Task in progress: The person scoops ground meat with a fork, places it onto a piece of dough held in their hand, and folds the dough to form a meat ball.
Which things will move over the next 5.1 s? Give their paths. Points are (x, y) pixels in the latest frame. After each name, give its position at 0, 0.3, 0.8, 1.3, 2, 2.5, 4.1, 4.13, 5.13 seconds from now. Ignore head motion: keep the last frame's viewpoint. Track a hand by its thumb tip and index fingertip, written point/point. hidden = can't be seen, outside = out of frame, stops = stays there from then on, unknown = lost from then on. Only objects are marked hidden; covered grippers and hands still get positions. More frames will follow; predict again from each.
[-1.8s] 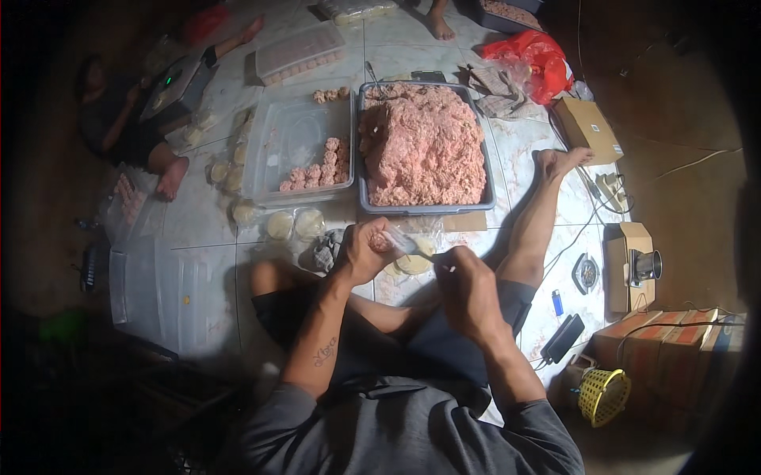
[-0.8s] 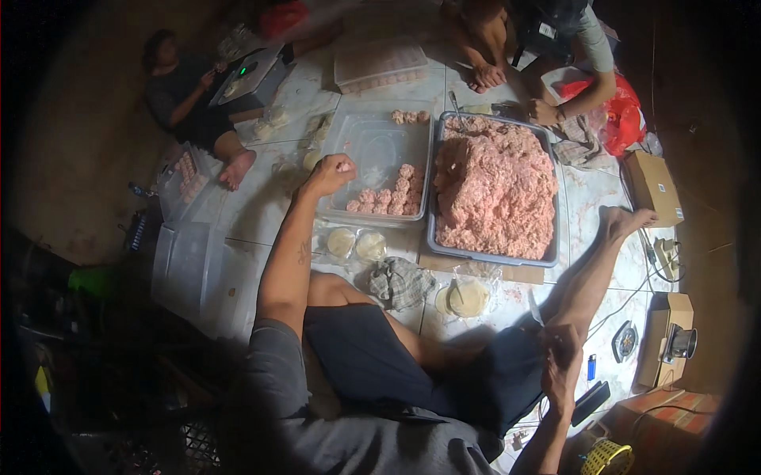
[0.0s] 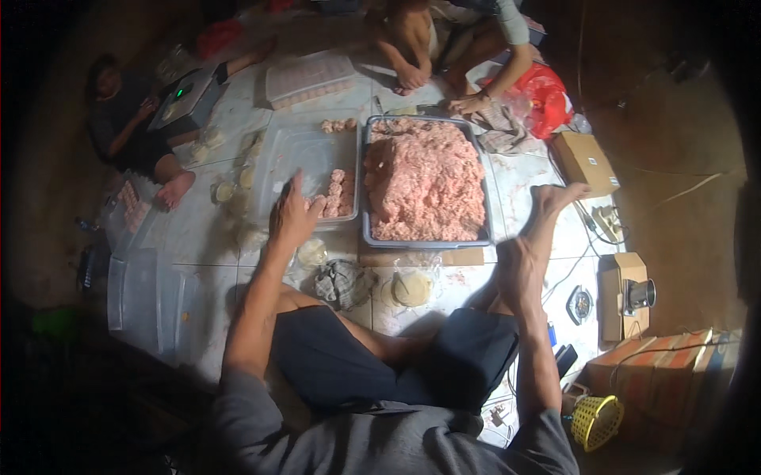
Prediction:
metal fork: (492, 235) (484, 199) (478, 203) (468, 198) (444, 212) (465, 189) (482, 230) (482, 230) (476, 190)
dough wrapper with meat filling: hidden (419, 287) (417, 290) (406, 294) (390, 274) (356, 303) (377, 284) (378, 284) (407, 273)
left hand: (322, 197)/(305, 179) (414, 297)/(414, 281) (413, 293)/(409, 290) (403, 279)/(407, 282) (385, 264)/(388, 255) (362, 285)/(357, 285) (390, 291)/(386, 279) (390, 292)/(385, 279) (398, 259)/(411, 254)
right hand: (506, 248)/(505, 249) (474, 198)/(471, 189) (478, 212)/(474, 205) (477, 202)/(474, 204) (459, 229)/(458, 217) (461, 189)/(460, 189) (436, 276)/(441, 264) (449, 268)/(455, 256) (489, 197)/(486, 193)

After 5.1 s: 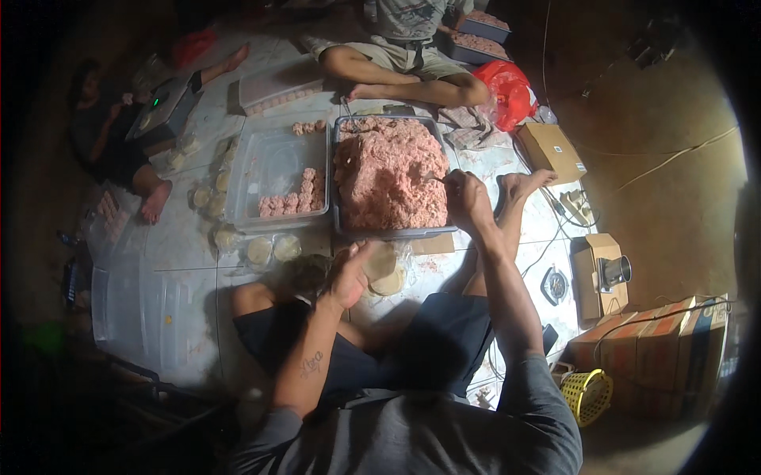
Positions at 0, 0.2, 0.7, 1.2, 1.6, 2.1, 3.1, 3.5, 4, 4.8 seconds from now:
metal fork: (440, 178) (430, 202) (370, 269) (370, 274) (422, 190) (390, 265) (382, 266) (377, 281) (375, 284) (393, 277)
dough wrapper with meat filling: (379, 260) (379, 241) (343, 260) (356, 266) (352, 284) (360, 263) (363, 286) (350, 260) (355, 273) (332, 269)
left hand: (369, 247)/(382, 242) (336, 221)/(384, 223) (301, 241)/(348, 229) (318, 245)/(361, 247) (327, 256)/(360, 266) (327, 236)/(376, 240) (371, 288)/(380, 273) (371, 267)/(358, 252) (382, 281)/(367, 264) (363, 286)/(348, 261)
right hand: (453, 184)/(450, 181) (445, 215)/(439, 204) (394, 288)/(383, 275) (397, 289)/(389, 281) (430, 200)/(429, 191) (414, 270)/(404, 262) (367, 274)/(366, 265) (381, 289)/(375, 289) (380, 293)/(371, 287) (399, 299)/(390, 292)

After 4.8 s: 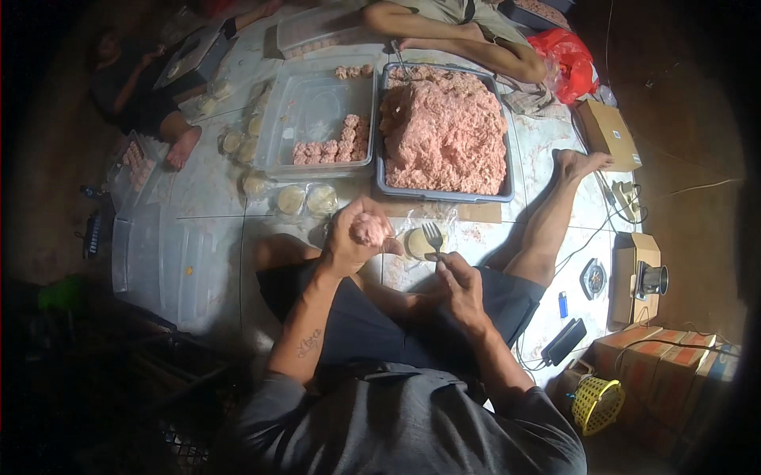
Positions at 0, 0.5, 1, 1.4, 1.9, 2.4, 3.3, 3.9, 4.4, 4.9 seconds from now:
metal fork: (436, 245) (436, 240) (428, 237) (478, 135) (442, 236) (442, 228) (462, 211) (506, 237) (498, 205) (483, 169)
dough wrapper with meat filling: (370, 229) (366, 218) (401, 218) (389, 226) (400, 229) (387, 228) (341, 191) (275, 164) (281, 162) (288, 160)
left hand: (403, 252)/(389, 222) (400, 236)/(383, 209) (412, 232)/(399, 213) (420, 250)/(408, 214) (425, 241)/(416, 214) (414, 247)/(398, 221) (358, 200)/(348, 177) (300, 140)/(282, 155) (300, 143)/(282, 138) (426, 258)/(429, 235)
right hand: (439, 268)/(430, 259) (456, 260)/(451, 245) (444, 245)/(439, 247) (487, 148)/(482, 140) (474, 258)/(463, 242) (476, 258)/(465, 239) (491, 238)/(486, 226) (522, 262)/(518, 251) (521, 228)/(513, 223) (465, 170)/(459, 164)

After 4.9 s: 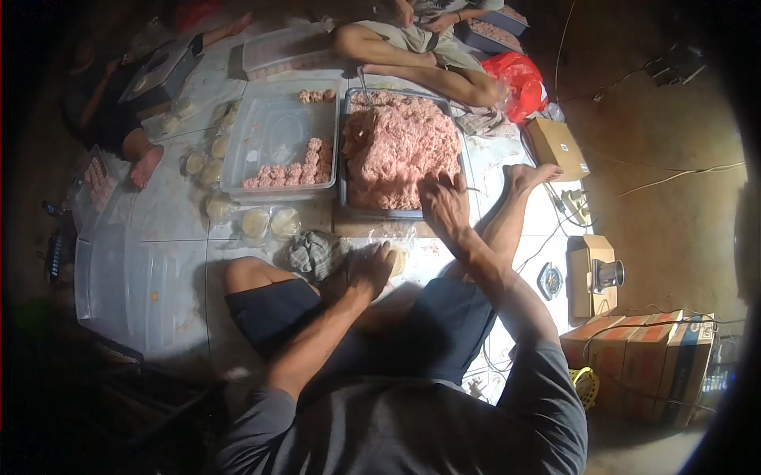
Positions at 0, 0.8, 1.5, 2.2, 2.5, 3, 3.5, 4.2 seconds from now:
metal fork: (442, 186) (446, 171) (475, 186) (475, 186) (475, 186) (475, 186) (475, 186) (455, 174)
dough wrapper with meat filling: (394, 259) (392, 258) (367, 266) (381, 264) (373, 273) (373, 267) (326, 242) (363, 276)
plain round dough wrapper: hidden hidden hidden hidden hidden hidden (442, 238) (395, 270)
left hand: (388, 275)/(390, 253) (390, 261)/(376, 257) (367, 244)/(367, 243) (371, 257)/(369, 264) (369, 258)/(368, 271) (374, 275)/(367, 269) (315, 239)/(316, 236) (357, 263)/(364, 263)
right hand: (424, 189)/(418, 184) (453, 169)/(454, 172) (426, 229)/(429, 215) (402, 250)/(400, 261) (373, 283)/(380, 281) (385, 264)/(385, 272) (425, 248)/(419, 252) (456, 170)/(456, 169)

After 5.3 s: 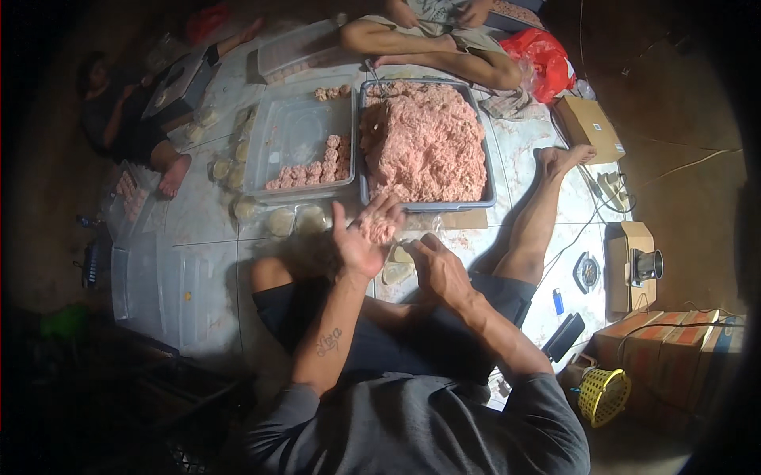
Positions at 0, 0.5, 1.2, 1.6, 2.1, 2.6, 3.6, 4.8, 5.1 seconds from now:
metal fork: (404, 243) (467, 173) (478, 166) (487, 196) (455, 200) (409, 248) (406, 260) (407, 255) (384, 253)
dough wrapper with meat filling: (378, 229) (379, 265) (387, 252) (373, 266) (384, 265) (379, 252) (355, 263) (361, 245) (353, 238)
left hand: (334, 203)/(383, 195) (356, 239)/(382, 246) (367, 225)/(399, 234) (353, 240)/(384, 248) (363, 237)/(396, 247) (347, 222)/(399, 225) (334, 237)/(368, 236) (393, 260)/(368, 241) (387, 247)/(364, 236)
right hand: (420, 259)/(409, 246) (473, 180)/(473, 176) (490, 175)/(487, 171) (507, 199)/(505, 198) (474, 213)/(471, 207) (434, 257)/(421, 247) (423, 269)/(416, 258) (416, 259)/(409, 257) (404, 266)/(395, 262)

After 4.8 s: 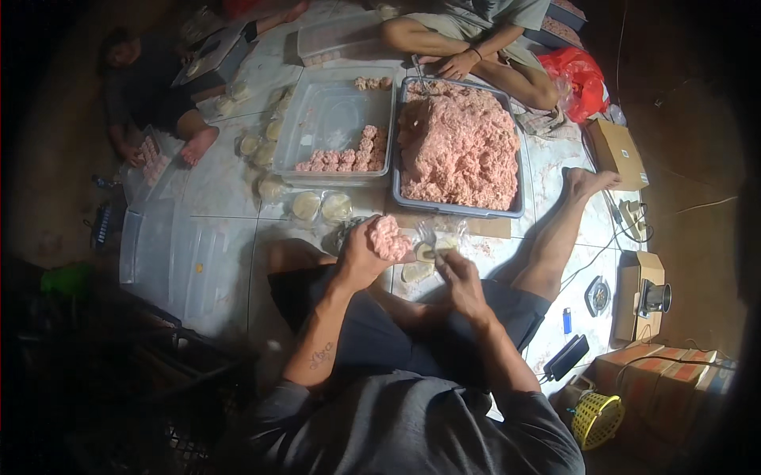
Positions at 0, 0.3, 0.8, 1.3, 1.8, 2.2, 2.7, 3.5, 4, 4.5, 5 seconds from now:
metal fork: (434, 254) (411, 250) (416, 267) (428, 270) (434, 260) (443, 242) (437, 248) (432, 246) (444, 246) (429, 255) (413, 254)
dough wrapper with meat filling: (388, 239) (380, 230) (381, 234) (382, 244) (369, 245) (374, 238) (385, 235) (398, 239) (393, 233) (389, 242) (392, 239)
left hand: (418, 258)/(395, 235) (412, 244)/(391, 230) (413, 256)/(393, 231) (408, 262)/(393, 226) (407, 258)/(390, 239) (410, 249)/(392, 234) (410, 248)/(394, 241) (422, 260)/(410, 236) (416, 253)/(401, 236) (411, 251)/(400, 236) (414, 244)/(398, 234)
right hand: (440, 260)/(432, 257) (426, 265)/(418, 260) (419, 284)/(407, 284) (432, 285)/(420, 280) (435, 280)/(427, 271) (445, 271)/(441, 253) (461, 269)/(451, 254) (453, 268)/(449, 263) (459, 264)/(450, 252) (454, 263)/(447, 256) (445, 268)/(440, 261)

